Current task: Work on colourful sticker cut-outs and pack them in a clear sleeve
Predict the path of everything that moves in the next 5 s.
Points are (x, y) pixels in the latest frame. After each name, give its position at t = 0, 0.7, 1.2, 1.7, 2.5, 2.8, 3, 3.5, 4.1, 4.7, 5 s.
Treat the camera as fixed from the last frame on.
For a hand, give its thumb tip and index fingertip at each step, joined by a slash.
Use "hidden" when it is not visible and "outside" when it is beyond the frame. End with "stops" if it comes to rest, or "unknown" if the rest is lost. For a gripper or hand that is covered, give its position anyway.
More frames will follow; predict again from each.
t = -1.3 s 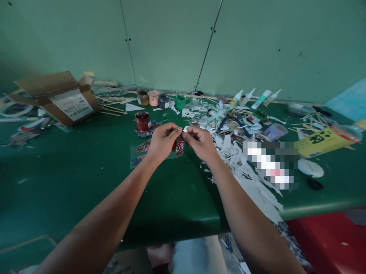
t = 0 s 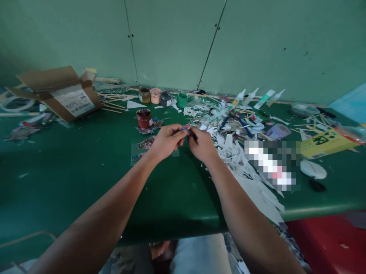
pink patterned sticker cut-out: (185, 129) (188, 133) (188, 129) (187, 129) (185, 123) (183, 116) (183, 114) (186, 116) (185, 116) (185, 117) (186, 119)
left hand: (187, 131)/(183, 139) (190, 136)/(185, 142) (189, 133)/(186, 140) (186, 131)/(185, 140) (187, 127)/(182, 138) (183, 124)/(180, 136) (184, 123)/(180, 136) (187, 125)/(182, 138) (190, 123)/(182, 136) (187, 126)/(184, 136) (189, 128)/(185, 140)
right hand: (190, 136)/(183, 135) (188, 139)/(188, 144) (193, 134)/(186, 134) (192, 125)/(192, 129) (190, 125)/(194, 136) (191, 130)/(185, 132) (188, 134)/(181, 131) (186, 134)/(185, 135) (186, 134)/(181, 130) (188, 133)/(183, 124) (189, 133)/(183, 124)

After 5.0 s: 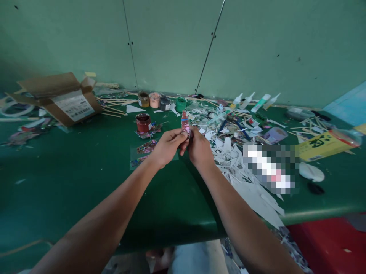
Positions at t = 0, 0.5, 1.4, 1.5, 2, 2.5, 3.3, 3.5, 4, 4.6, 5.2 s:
pink patterned sticker cut-out: (185, 124) (189, 129) (180, 129) (179, 128) (178, 127) (179, 127) (181, 129) (179, 128) (180, 128) (183, 129) (187, 134)
left hand: (188, 132)/(184, 144) (191, 136)/(186, 148) (181, 128)/(178, 142) (180, 127)/(174, 139) (177, 126)/(174, 138) (179, 126)/(177, 139) (179, 127)/(176, 139) (177, 126)/(174, 138) (178, 126)/(176, 137) (182, 127)/(179, 139) (185, 135)/(179, 145)
right hand: (188, 138)/(182, 129) (188, 136)/(184, 130) (186, 135)/(185, 141) (185, 138)/(180, 137) (178, 140)/(172, 131) (182, 135)/(176, 124) (183, 136)/(175, 127) (180, 139)/(172, 131) (182, 136)/(175, 127) (188, 132)/(182, 123) (195, 125)/(190, 132)

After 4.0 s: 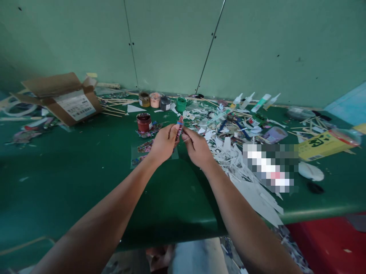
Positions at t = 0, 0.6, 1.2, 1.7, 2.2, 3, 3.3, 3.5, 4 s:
pink patterned sticker cut-out: (180, 127) (183, 128) (187, 134) (190, 133) (179, 126) hidden hidden hidden hidden
red paint jar: (144, 123) (144, 123) (144, 123) (142, 121) (134, 112) (149, 125) (146, 125) stops
clear sheet of colourful stickers: (145, 152) (145, 152) (145, 152) (145, 152) (145, 152) (145, 152) (168, 149) (168, 149) (164, 153)
dark purple craft knife: hidden hidden hidden (210, 130) (197, 120) (177, 136) (178, 134) (182, 131) (172, 138)
left hand: (178, 125)/(176, 136) (183, 126)/(179, 138) (185, 134)/(179, 145) (151, 121)/(135, 104) (145, 117)/(131, 109) (150, 125)/(156, 115) (167, 141)/(170, 129) (167, 140)/(167, 132) (165, 137)/(165, 136)
right hand: (182, 135)/(175, 126) (188, 131)/(182, 122) (195, 124)/(190, 131) (199, 126)/(199, 131) (185, 122)/(184, 123) (173, 141)/(176, 138) (175, 136)/(178, 135) (179, 129)/(179, 129) (172, 137)/(170, 135)

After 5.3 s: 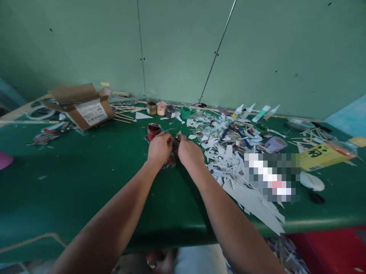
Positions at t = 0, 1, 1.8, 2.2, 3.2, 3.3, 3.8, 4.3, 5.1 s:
clear sheet of colourful stickers: (171, 158) (168, 158) (171, 158) (173, 155) (174, 149) (173, 149) (170, 147) (171, 141) (170, 158)
dark purple craft knife: (178, 140) (178, 138) (180, 139) (180, 139) hidden hidden hidden hidden (205, 138)
left hand: (170, 141)/(174, 143) (171, 140)/(173, 140) (172, 140)/(176, 142) (173, 138)/(175, 139) (170, 136)/(171, 130) (170, 137)/(170, 129) (168, 130)/(168, 133) (165, 126)/(166, 130) (174, 131)/(173, 133)
right hand: (183, 142)/(181, 141) (179, 142)/(178, 138) (184, 144)/(181, 141) (184, 148)/(181, 148) (182, 148)/(181, 149) (181, 146)/(180, 149) (179, 141)/(179, 145) (182, 144)/(183, 148) (201, 124)/(200, 129)

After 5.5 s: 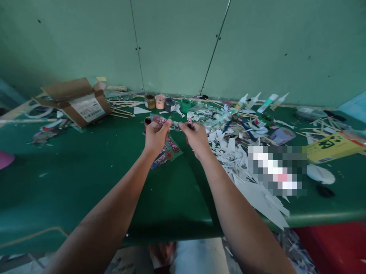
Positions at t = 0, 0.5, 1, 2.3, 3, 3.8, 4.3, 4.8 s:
pink patterned sticker cut-out: (163, 122) (176, 132) (176, 129) (169, 121) (156, 122) (155, 125) (156, 126) (166, 149)
dark purple craft knife: (190, 126) (194, 123) hidden hidden hidden hidden hidden outside
left hand: (171, 119)/(170, 131) (178, 134)/(177, 131) (174, 125)/(175, 133) (172, 122)/(169, 129) (163, 117)/(166, 129) (165, 117)/(166, 131) (168, 120)/(168, 133) (176, 143)/(175, 159)
right hand: (179, 122)/(183, 130) (183, 123)/(186, 129) (182, 132)/(174, 131) (193, 118)/(194, 129) (195, 118)/(192, 119) (254, 163)/(267, 156) (283, 154)/(285, 153) outside/(359, 237)

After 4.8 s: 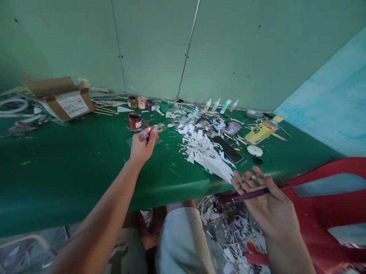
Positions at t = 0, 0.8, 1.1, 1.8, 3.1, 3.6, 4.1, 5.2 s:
pink patterned sticker cut-out: (146, 133) outside outside outside outside (98, 225) (76, 189) (93, 168)
dark purple craft knife: (250, 196) outside outside outside outside outside (191, 190) hidden
left hand: (154, 128)/(154, 140) outside outside (75, 255)/outside (165, 267)/outside unknown
right hand: (266, 171)/(255, 170) outside outside (346, 250)/(357, 240) outside outside (180, 189)/(180, 186) (160, 165)/(162, 172)

